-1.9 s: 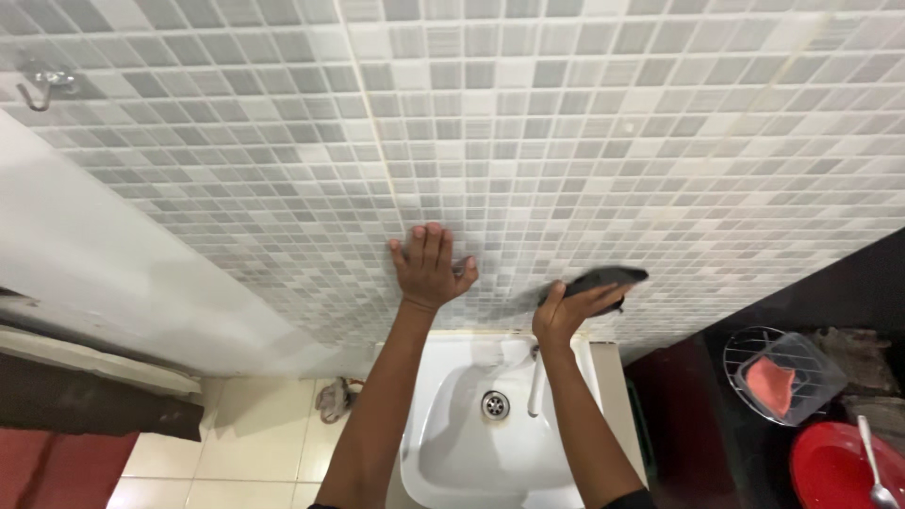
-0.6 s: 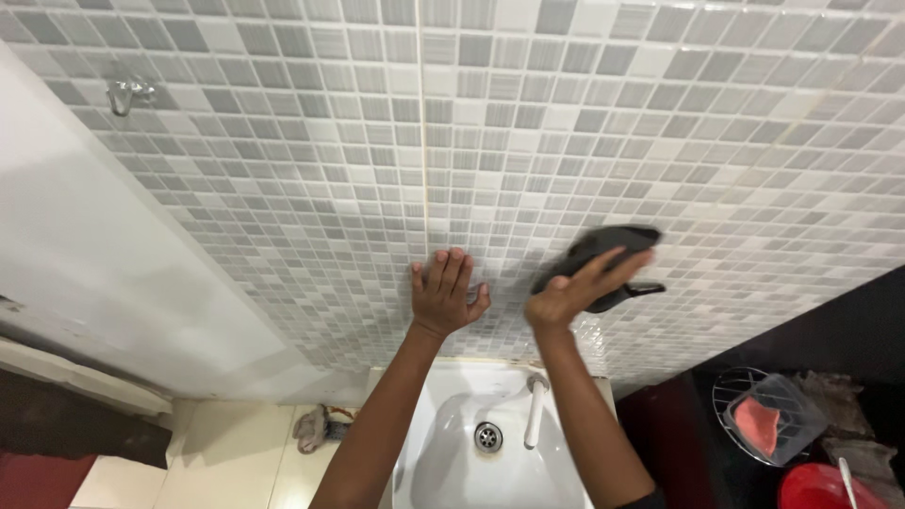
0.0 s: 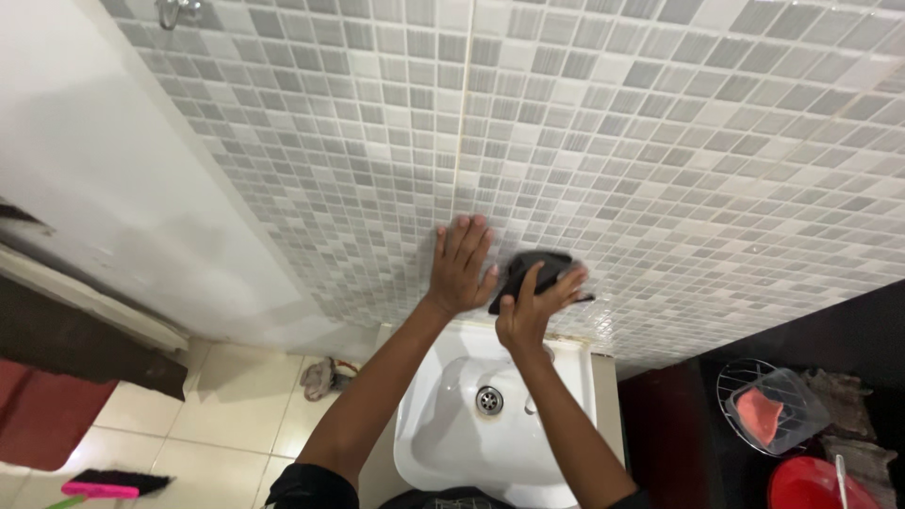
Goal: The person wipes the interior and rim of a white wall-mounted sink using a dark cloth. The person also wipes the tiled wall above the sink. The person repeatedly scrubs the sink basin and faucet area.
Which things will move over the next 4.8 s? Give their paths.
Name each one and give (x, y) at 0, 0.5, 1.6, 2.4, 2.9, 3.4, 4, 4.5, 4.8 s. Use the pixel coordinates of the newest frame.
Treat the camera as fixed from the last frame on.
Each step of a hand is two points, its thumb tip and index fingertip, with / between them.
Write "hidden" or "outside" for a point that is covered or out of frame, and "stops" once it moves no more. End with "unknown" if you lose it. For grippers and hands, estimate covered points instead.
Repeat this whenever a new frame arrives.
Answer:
dark grey cleaning cloth: (536, 274) (501, 242) (298, 173) (290, 225) (436, 278) (456, 231) (623, 252) (666, 300) (700, 248)
left hand: (492, 267)/(486, 232) (517, 267)/(505, 238) (337, 187)/(270, 173) (314, 224)/(259, 226) (463, 295)/(443, 275) (480, 267)/(449, 242) (517, 268)/(505, 232) (500, 263)/(501, 235) (501, 263)/(502, 235)
right hand: (507, 296)/(538, 258) (531, 294)/(530, 239) (482, 272)/(549, 253) (485, 274)/(547, 255) (506, 283)/(556, 255) (407, 346)/(440, 289) (568, 281)/(628, 261) (608, 297)/(673, 308) (627, 266)/(709, 259)

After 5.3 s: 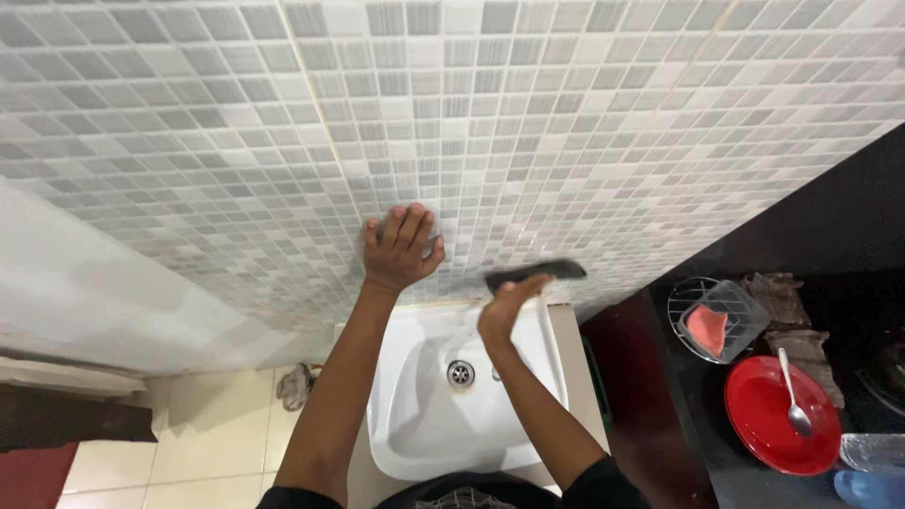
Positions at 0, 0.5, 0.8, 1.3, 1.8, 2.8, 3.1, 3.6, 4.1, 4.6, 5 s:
dark grey cleaning cloth: (534, 273) (512, 226) (467, 282) (473, 200) (397, 274) (307, 286) (233, 206) (266, 225) (239, 261) (338, 254) (341, 326)
left hand: (437, 235)/(429, 208) (438, 236)/(432, 207) (436, 241)/(433, 214) (352, 242)/(327, 217) (346, 251)/(333, 228) (312, 280)/(260, 283) (233, 199)/(162, 186) (270, 221)/(223, 204) (237, 251)/(172, 259) (326, 250)/(330, 227) (349, 342)/(359, 313)
right hand: (511, 280)/(546, 271) (456, 257)/(495, 224) (432, 321)/(455, 287) (411, 248)/(449, 207) (368, 329)/(394, 276) (375, 307)/(400, 258) (366, 301)/(401, 252) (367, 303)/(400, 253) (374, 314)/(410, 266) (389, 361)/(423, 327) (371, 416)/(412, 395)

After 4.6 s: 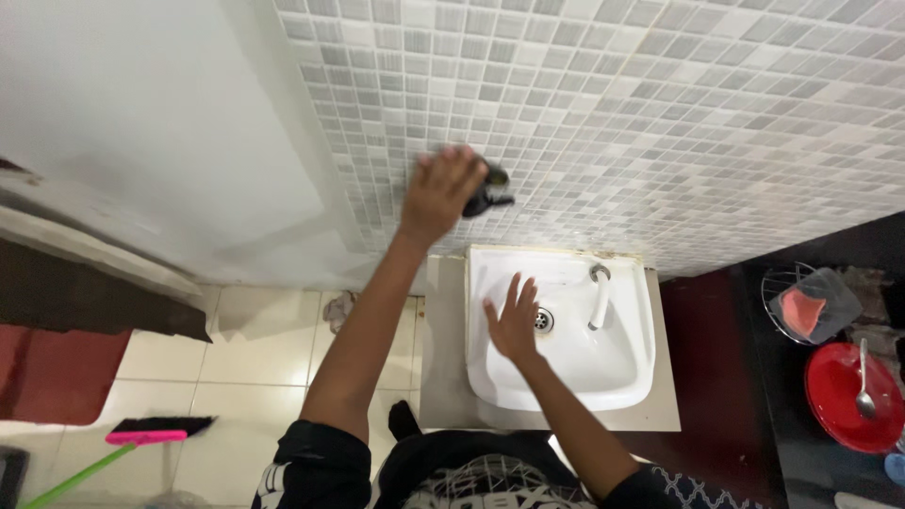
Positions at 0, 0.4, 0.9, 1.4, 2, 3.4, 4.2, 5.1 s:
dark grey cleaning cloth: (481, 188) (441, 261) (446, 276) (431, 378) (451, 439) (431, 408) (639, 432) (659, 401)
left hand: (465, 182)/(483, 159) (446, 277)/(461, 251) (455, 287)/(445, 261) (443, 389)/(438, 359) (462, 441)/(447, 415) (410, 406)/(395, 415) (569, 432)/(558, 393) (594, 406)/(561, 391)
right hand: (485, 301)/(521, 274) (461, 349)/(497, 336) (468, 342)/(494, 325) (454, 368)/(479, 341) (444, 479)/(469, 430) (420, 446)/(423, 415) (638, 456)/(640, 428) (648, 417)/(660, 394)

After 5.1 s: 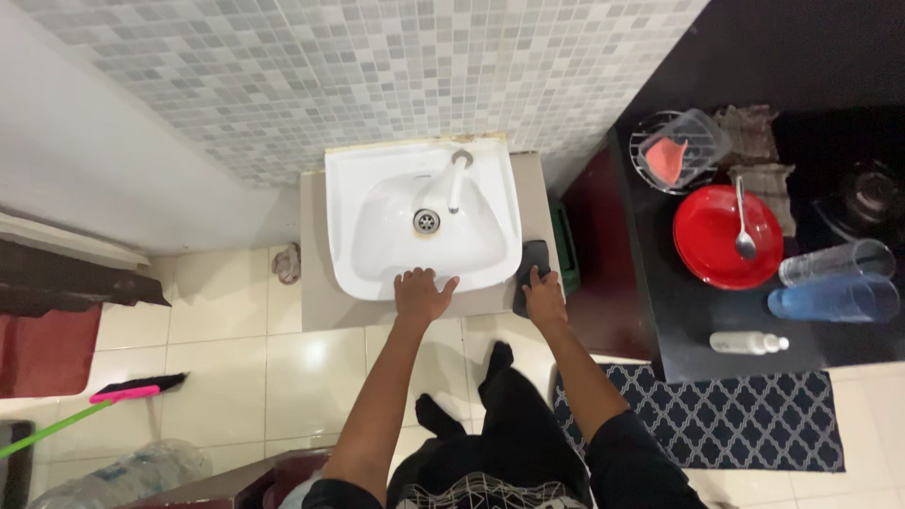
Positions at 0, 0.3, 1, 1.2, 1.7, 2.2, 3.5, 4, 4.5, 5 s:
dark grey cleaning cloth: (532, 271) (532, 223) (527, 171) (534, 170) (492, 157) (500, 195) (502, 247) (511, 247) (461, 266) (389, 281)
left hand: (454, 281)/(430, 276) (450, 244)/(433, 241) (443, 222)/(433, 227) (445, 222)/(434, 228) (442, 222)/(432, 226) (443, 219)/(433, 224) (447, 243)/(438, 244) (397, 298)/(377, 268) (366, 302)/(357, 275) (358, 294)/(358, 271)
right hand: (522, 287)/(534, 265) (525, 241)/(530, 220) (525, 174)/(529, 167) (543, 156)/(543, 163) (495, 137)/(514, 138) (505, 173)/(525, 181) (510, 229)/(525, 230) (513, 232)/(526, 209) (445, 275)/(451, 263) (371, 291)/(384, 268)

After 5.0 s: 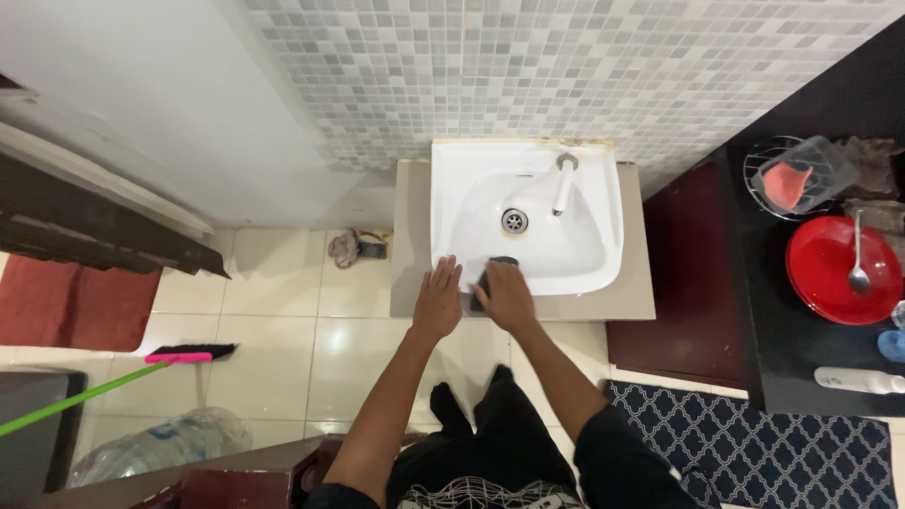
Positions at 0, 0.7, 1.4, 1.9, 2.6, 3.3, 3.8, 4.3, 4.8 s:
dark grey cleaning cloth: (493, 279) (541, 257) (572, 257) (477, 265) (504, 272) (441, 212) (462, 203) (494, 213) (452, 247)
left hand: (457, 289)/(457, 265) (479, 282)/(476, 267) (455, 288)/(453, 287) (441, 242)/(440, 242) (428, 233)/(440, 218) (413, 231)/(432, 213) (457, 240)/(468, 210) (482, 245)/(495, 214) (456, 279)/(444, 261)
right hand: (475, 287)/(488, 265) (504, 263)/(531, 264) (545, 267)/(569, 255) (446, 263)/(461, 262) (475, 257)/(496, 267) (461, 224)/(464, 222) (502, 264)/(536, 273) (501, 254)/(538, 263) (496, 257)/(534, 265)

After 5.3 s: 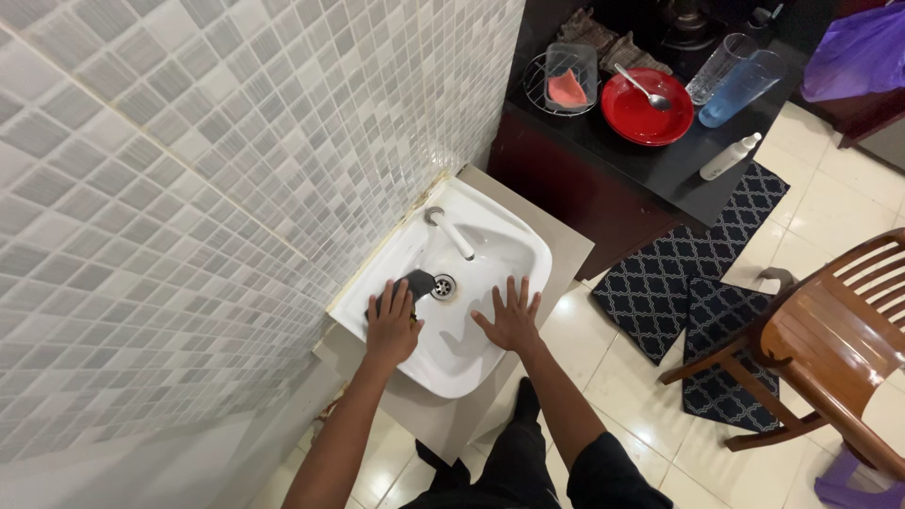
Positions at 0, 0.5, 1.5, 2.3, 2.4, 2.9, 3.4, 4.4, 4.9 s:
dark grey cleaning cloth: (407, 290) (408, 296) (427, 304) (436, 316) (441, 319) (470, 328) (509, 307) (515, 277) (486, 334)
left hand: (422, 322)/(408, 293) (422, 326)/(407, 295) (447, 337)/(424, 310) (469, 328)/(439, 320) (471, 329)/(443, 324) (474, 341)/(460, 335) (453, 350)/(433, 332) (438, 354)/(410, 338) (443, 358)/(431, 354)
right hand: (473, 315)/(498, 288) (470, 317)/(496, 288) (474, 322)/(496, 280) (491, 308)/(499, 270) (491, 308)/(498, 271) (449, 325)/(455, 333) (515, 319)/(504, 295) (496, 313)/(503, 278) (452, 368)/(471, 332)

